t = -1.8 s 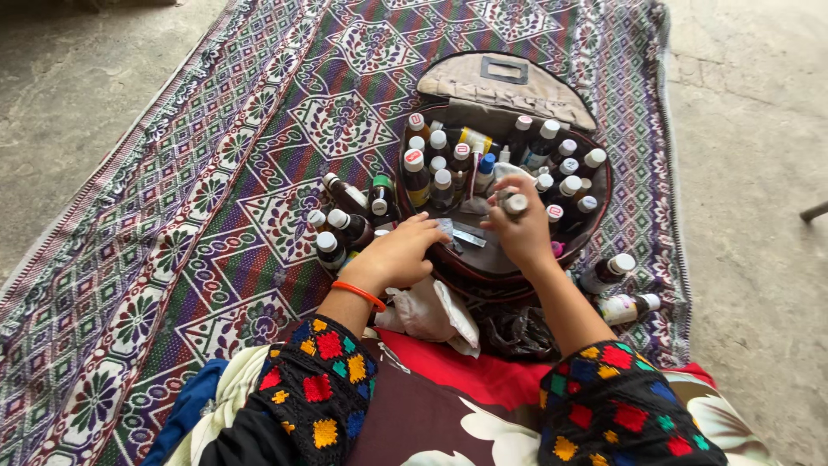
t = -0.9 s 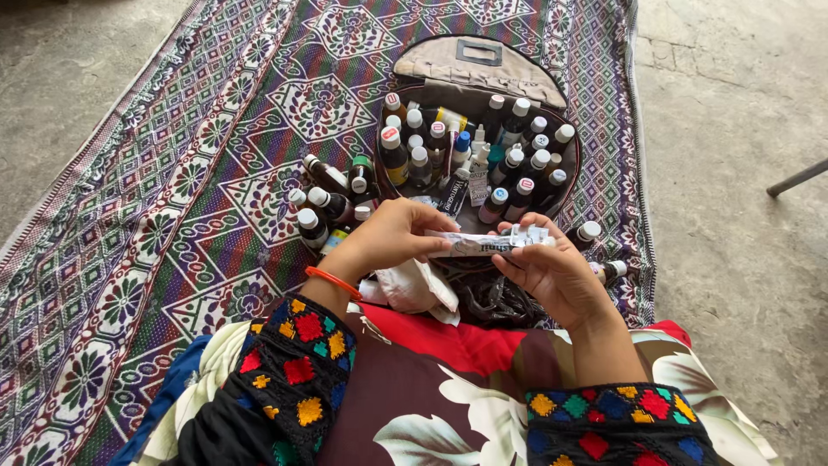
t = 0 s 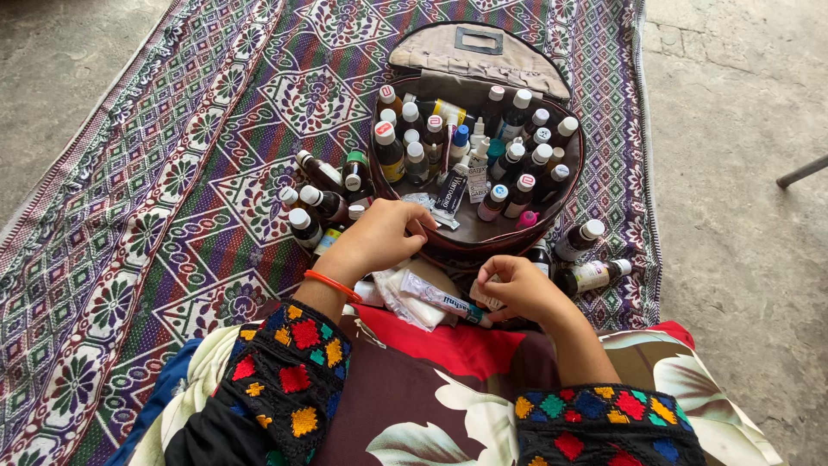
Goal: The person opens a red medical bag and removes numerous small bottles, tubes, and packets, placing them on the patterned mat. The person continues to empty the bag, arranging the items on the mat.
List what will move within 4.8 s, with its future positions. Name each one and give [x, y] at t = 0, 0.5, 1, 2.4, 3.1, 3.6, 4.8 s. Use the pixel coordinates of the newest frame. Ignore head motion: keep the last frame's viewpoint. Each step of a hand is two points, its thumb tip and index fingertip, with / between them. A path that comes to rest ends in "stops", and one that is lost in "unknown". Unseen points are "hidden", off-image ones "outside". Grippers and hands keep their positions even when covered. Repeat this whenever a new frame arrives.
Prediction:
dark Wintogeno tube: [452, 192] [452, 192] [452, 192] [452, 192] [452, 192] [454, 196] [466, 177]
small foil pill strip: [488, 295] [487, 275] [457, 285] stops
long white paper packet: [477, 175] [477, 175] [477, 175] hidden hidden hidden [443, 147]
left hand: [422, 239]/[431, 225] [415, 226]/[429, 213] [411, 219]/[425, 206] [399, 220]/[424, 197] [404, 220]/[423, 200] [405, 221]/[423, 200] [425, 189]/[431, 180]
right hand: [478, 287]/[481, 284] [460, 277]/[469, 275] [453, 283]/[443, 270] [408, 215]/[473, 158] [411, 212]/[466, 155] [421, 212]/[479, 176] [437, 198]/[446, 169]

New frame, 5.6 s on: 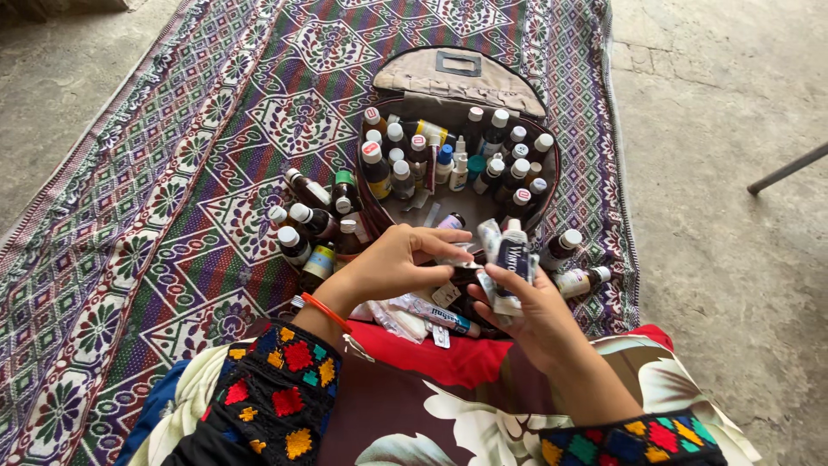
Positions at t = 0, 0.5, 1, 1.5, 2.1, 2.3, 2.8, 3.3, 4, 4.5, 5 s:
dark Wintogeno tube: [512, 261] [500, 262] [487, 262] [525, 245] [517, 250] [507, 251] [447, 303] stops
silver pill blister pack: [461, 252] [457, 268] [444, 269] [456, 273] [427, 283] hidden hidden hidden hidden hidden hidden
long white paper packet: [490, 241] [472, 232] [459, 231] [506, 225] [490, 230] [465, 238] [428, 245] [435, 254] [479, 265] [466, 218] [444, 249]
left hand: [444, 275]/[467, 258] [451, 254]/[465, 231] [436, 242]/[436, 230] [436, 282]/[442, 252] [415, 265]/[418, 241] [454, 239]/[457, 240] [441, 261]/[440, 246] [443, 252]/[449, 262] [438, 243]/[452, 253] [361, 182]/[378, 189] [391, 214]/[410, 222]
right hand: [495, 270]/[491, 261] [471, 283]/[475, 259] [463, 293]/[471, 256] [494, 258]/[509, 245] [492, 256]/[483, 245] [487, 264]/[474, 236] [461, 288]/[457, 241] [442, 292]/[446, 261] [480, 274]/[483, 252] [533, 259]/[532, 257] [497, 240]/[492, 227]

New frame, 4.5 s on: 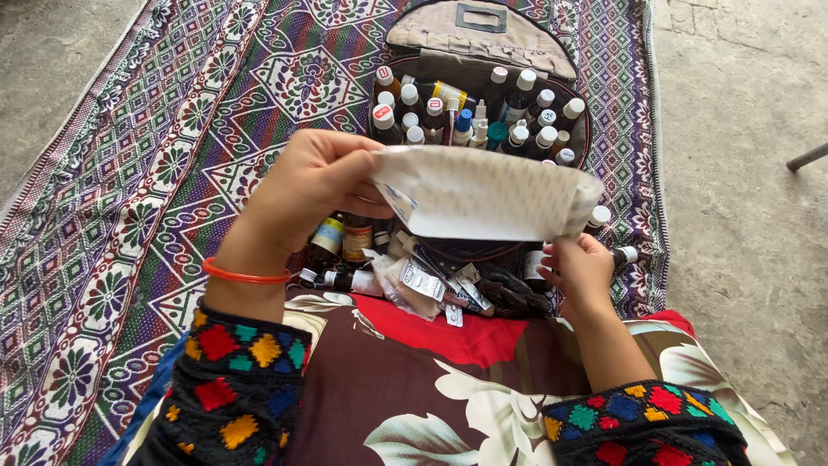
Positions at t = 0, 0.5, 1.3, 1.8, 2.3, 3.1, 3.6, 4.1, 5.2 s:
long white paper packet: [485, 194] [459, 227] [485, 262] stops
small brown bottle with pink label: [468, 205] [468, 205] [468, 205] [468, 205] [450, 207] [422, 145] [407, 168] [406, 166] [409, 174]
brown bottle with red-printed cap: [542, 178] [542, 178] [542, 178] [542, 178] [542, 178] [542, 178] hidden hidden [500, 208]
dark bottle with white cap: [541, 141] [541, 141] [541, 141] [541, 141] [541, 141] [541, 141] [541, 141] [536, 148] [525, 156]
left hand: [376, 153]/[394, 161] [409, 190]/[429, 198] [383, 225]/[405, 203] [413, 193]/[429, 157] [409, 195]/[424, 158] [429, 172]/[421, 141] [419, 170]/[416, 149] [417, 169]/[414, 148] [420, 177]/[416, 155]
right hand: [557, 240]/[555, 238] [522, 220]/[516, 206] [554, 213]/[550, 208] [489, 219]/[489, 196] [458, 232]/[443, 184] [426, 174]/[425, 148] [503, 165]/[506, 143] [509, 178]/[555, 135] [509, 158]/[532, 142]

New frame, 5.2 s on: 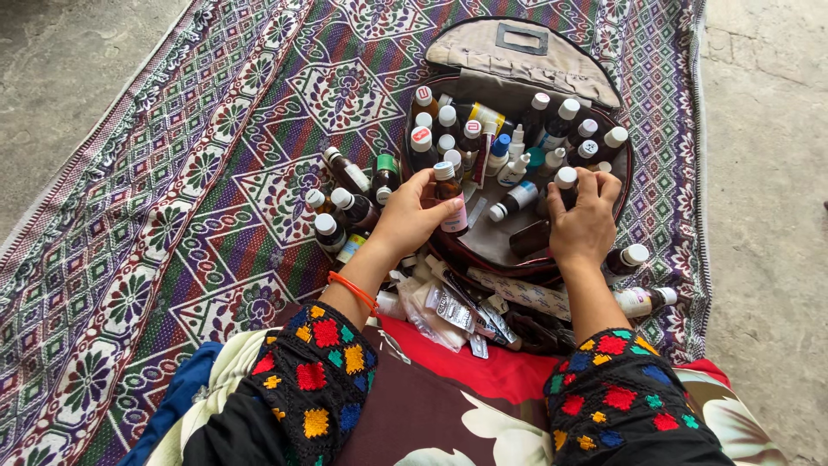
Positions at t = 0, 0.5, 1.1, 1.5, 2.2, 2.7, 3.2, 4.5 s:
small brown bottle with pink label: [450, 202] [440, 203] [295, 173] hidden hidden hidden [291, 218] [304, 227]
brown bottle with red-printed cap: [533, 237] [537, 250] [453, 240] [355, 214] hidden hidden hidden hidden
dark bottle with white cap: [564, 186] [575, 205] [473, 185] [387, 173] [349, 188] [355, 175] stops
small bottle with blue label: [514, 201] [514, 201] [514, 201] [514, 201] [514, 201] [514, 201] [521, 224] [421, 205]
left hand: [459, 203]/[454, 180] [449, 201]/[444, 178] [292, 155]/[289, 140] [299, 176]/[295, 169] [300, 227]/[280, 201] [317, 284]/[290, 240] [344, 237]/[278, 203] [440, 207]/[430, 175]
right hand: [549, 188]/[574, 173] [559, 203]/[582, 192] [489, 186]/[512, 172] [388, 166]/[406, 158] [364, 198]/[370, 157] [446, 215]/[443, 194] [500, 252]/[508, 203] [426, 245]/[447, 188]

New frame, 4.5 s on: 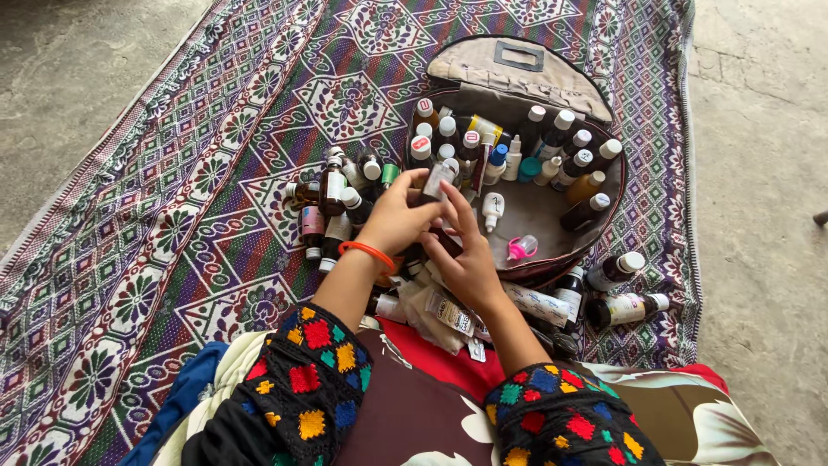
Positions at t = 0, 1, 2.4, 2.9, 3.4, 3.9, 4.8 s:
small bottle with blue label: [424, 197] [385, 171] [400, 165] [396, 159] [389, 156] [392, 157] [312, 175]
clear bottle with silver cap: [441, 179] [463, 189] [424, 179] [418, 172] [410, 176] [412, 176] [380, 153]
brown bottle with pale label: [585, 212] [585, 212] [570, 218] [567, 221] hidden hidden [394, 207]
left hand: [440, 207]/[430, 177] [413, 168]/[402, 177] [436, 207]/[387, 142] [436, 195]/[385, 138] [432, 179]/[395, 149] [434, 184]/[405, 152] [400, 169]/[379, 146]
right hand: [426, 242]/[447, 188] [455, 210]/[465, 172] [558, 230]/[586, 193] [576, 229]/[574, 216] [547, 247]/[558, 228] [505, 257]/[532, 226] [371, 219]/[384, 164]

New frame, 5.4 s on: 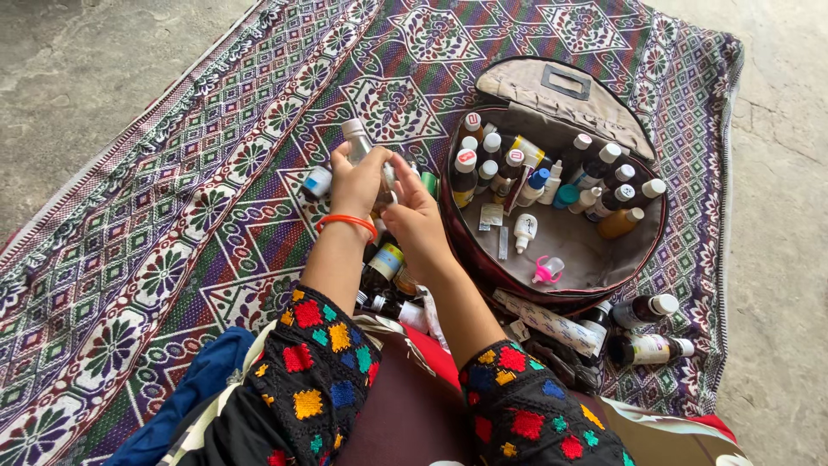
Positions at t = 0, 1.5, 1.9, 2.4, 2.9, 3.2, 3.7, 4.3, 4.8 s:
pink plastic cap: [547, 271] [672, 251] [667, 253] [660, 256] stops
clear bottle with silver cap: [364, 150] [386, 149] stops
brown bottle with pale label: [388, 189] [331, 196] stops
large dark bottle with yellow label: [463, 179] [463, 179] [463, 179] [463, 179] [463, 179] [463, 179] [462, 175] [475, 191] [489, 221]
left hand: [385, 152]/[356, 144] [493, 247]/[507, 219] [492, 261]/[509, 233] [490, 246]/[498, 197] [472, 230]/[472, 171] [465, 236]/[464, 172] [457, 225]/[439, 157] [464, 224]/[455, 163] [467, 226]/[471, 171]
right hand: [387, 213]/[398, 153] [681, 251]/[667, 245] [670, 262]/[699, 282] [524, 261]/[549, 225] [487, 258]/[524, 210] [468, 230]/[502, 178] [452, 200]/[462, 150] [470, 188]/[489, 177] [515, 194]/[514, 204]

